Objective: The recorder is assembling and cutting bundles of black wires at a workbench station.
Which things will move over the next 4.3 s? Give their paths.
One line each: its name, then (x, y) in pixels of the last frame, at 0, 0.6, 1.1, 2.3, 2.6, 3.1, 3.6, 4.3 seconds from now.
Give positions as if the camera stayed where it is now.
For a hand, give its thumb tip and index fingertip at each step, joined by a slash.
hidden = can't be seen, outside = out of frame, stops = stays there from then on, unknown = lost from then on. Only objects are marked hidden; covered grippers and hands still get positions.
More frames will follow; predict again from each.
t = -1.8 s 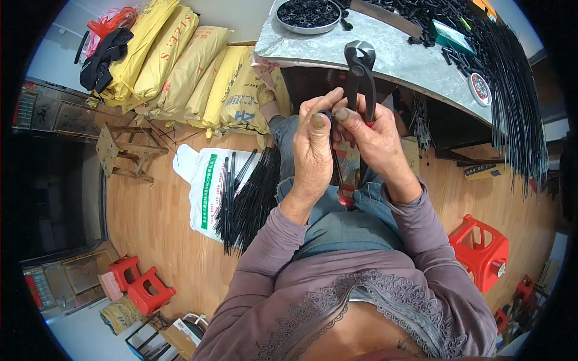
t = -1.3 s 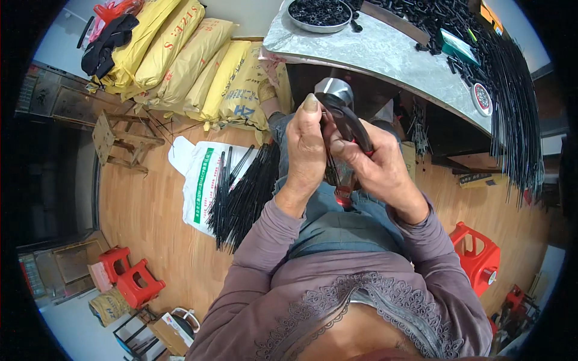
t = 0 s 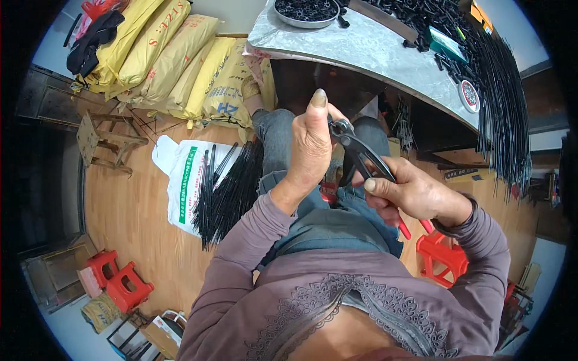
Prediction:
red-handled cutting pincers: (372, 170) (391, 157) (376, 123) (418, 69) stops
black rib bundle with plastic hub: (329, 153) (332, 146) (329, 120) hidden hidden hidden hidden hidden
bundle of thin black ribs: hidden hidden hidden (491, 90) (489, 88) (504, 80) (525, 54) hidden
left hand: (315, 91)/(345, 129) (318, 86)/(344, 123) (300, 64)/(335, 84) (227, 136)/(217, 136) (218, 116)/(212, 114) (204, 125)/(201, 124) (322, 66)/(329, 78) unknown
right hand: (367, 183)/(358, 180) (384, 171)/(378, 167) (370, 138)/(370, 127) (493, 85)/(498, 90) (488, 85)/(493, 89) (498, 74)/(498, 82) unknown

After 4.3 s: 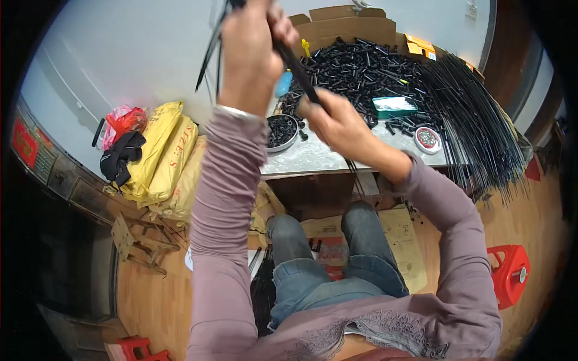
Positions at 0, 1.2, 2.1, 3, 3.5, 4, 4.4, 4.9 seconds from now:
red-handled cutting pincers: (365, 150) (365, 150) (365, 150) (365, 150) (365, 150) (368, 153) (386, 146) (386, 146)
bundle of thin black ribs: (291, 61) (286, 61) (347, 101) (364, 107) (348, 110) (333, 83) (322, 102) (326, 141)
left hand: outside/(275, 0) (278, 22)/(296, 34) (332, 51)/(342, 68) (338, 65)/(335, 77) (330, 62)/(344, 67) (337, 74)/(346, 73) (330, 98)/(340, 97) (331, 147)/(339, 147)
right hand: (304, 105)/(304, 114) (295, 111)/(297, 114) (359, 113)/(351, 126) (362, 113)/(361, 125) (351, 128)/(346, 138) (369, 152)/(371, 142) (364, 141)/(363, 108) (346, 106)/(333, 90)

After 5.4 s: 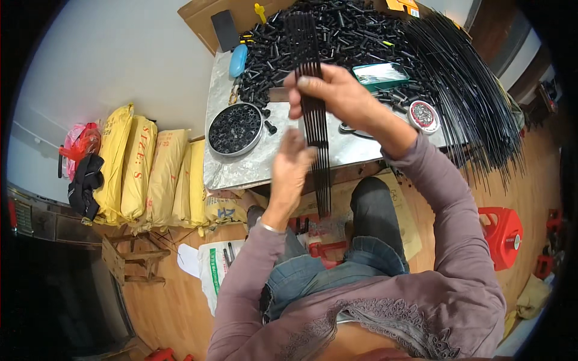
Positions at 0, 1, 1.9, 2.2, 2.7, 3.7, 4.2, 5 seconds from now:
bundle of thin black ribs: (312, 113) (314, 139) (314, 142) (319, 141) (317, 144) (314, 141) (317, 140) (320, 142)
thin silver wire: hidden (377, 72) (332, 91) (336, 93) (327, 96) (322, 91) (317, 86) (313, 82)
left hand: (310, 145)/(300, 125) (319, 110)/(324, 99) (318, 108)/(324, 99) (327, 111)/(334, 103) (328, 124)/(333, 111) (329, 123)/(333, 116) (332, 173)/(332, 137) (334, 175)/(321, 124)
right hand: (299, 83)/(287, 87) (382, 64)/(384, 62) (339, 88)/(336, 83) (346, 86)/(340, 80) (329, 98)/(336, 84) (304, 104)/(311, 82) (300, 77)/(296, 64) (382, 62)/(384, 59)

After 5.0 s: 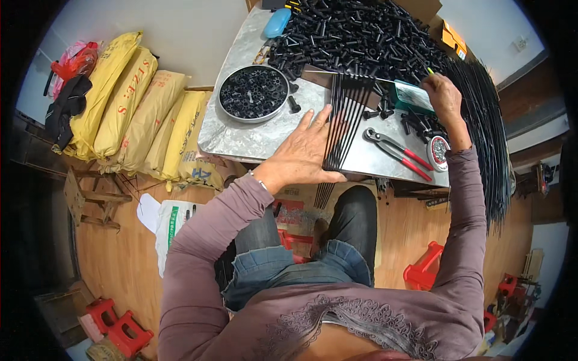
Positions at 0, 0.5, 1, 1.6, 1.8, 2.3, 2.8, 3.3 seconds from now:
bundle of thin black ribs: (340, 140) (339, 157) hidden hidden hidden hidden hidden hidden
thin silver wire: (357, 78) (401, 106) hidden hidden hidden hidden hidden hidden
thin silver wire: (423, 88) (355, 81) (356, 80) (355, 80) (354, 78) (352, 78) stops
right hand: (421, 86)/(423, 84) (364, 83)/(358, 78) (372, 86)/(363, 79) (371, 86)/(361, 78) (370, 85)/(361, 77) (369, 87)/(359, 78) (366, 83)/(359, 77) (357, 77)/(356, 74)

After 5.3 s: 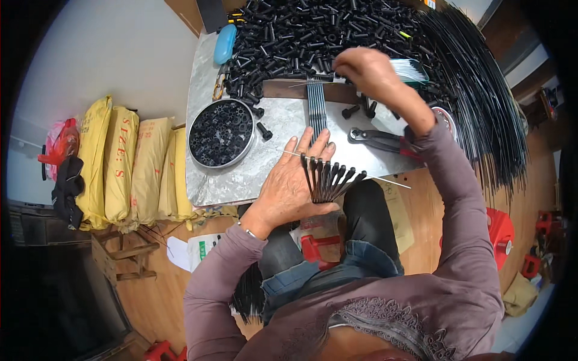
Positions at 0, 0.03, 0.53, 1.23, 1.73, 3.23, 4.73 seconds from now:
bundle of thin black ribs: (325, 180) (325, 180) (325, 183) (327, 184) (329, 184) (327, 181) (346, 253)
thin silver wire: (347, 170) (344, 169) (343, 172) (353, 170) (360, 171) (378, 160) hidden
left hand: (332, 206)/(335, 145) (331, 206)/(334, 145) (333, 206)/(334, 146) (334, 205)/(335, 145) (334, 206)/(335, 145) (334, 204)/(335, 145) (321, 273)/(316, 264)
right hand: (346, 67)/(344, 62) (337, 73)/(334, 68) (330, 75)/(327, 74) (330, 74)/(327, 71) (331, 74)/(329, 71) (342, 73)/(339, 71) (333, 273)/(335, 268)

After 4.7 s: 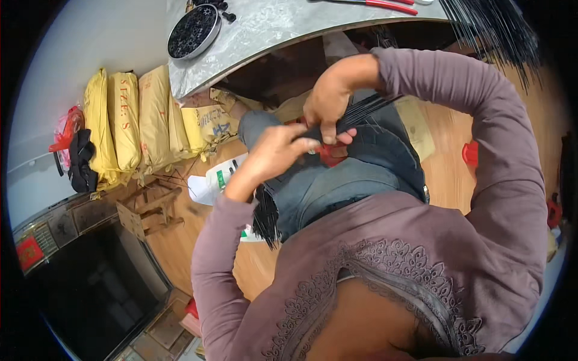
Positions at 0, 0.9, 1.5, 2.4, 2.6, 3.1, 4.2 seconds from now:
bundle of thin black ribs: (339, 122) (293, 71) (300, 106) (332, 155) (333, 156) (335, 146) (345, 107)
thin silver wire: hidden hidden (271, 90) (299, 98) (306, 95) (310, 91) (343, 66)
thin silver wire: hidden hidden (262, 89) (291, 94) (304, 86) (308, 84) (344, 59)
left hand: (313, 145)/(308, 140) (301, 88)/(309, 85) (285, 91)/(298, 88) (317, 97)/(328, 85) (316, 96)/(317, 74) (314, 94)/(327, 82) outside
right hand: (327, 145)/(332, 143) (317, 144)/(312, 138) (340, 174)/(338, 168) (328, 73)/(327, 67) (341, 70)/(341, 67) (347, 75)/(353, 69) (334, 89)/(320, 94)

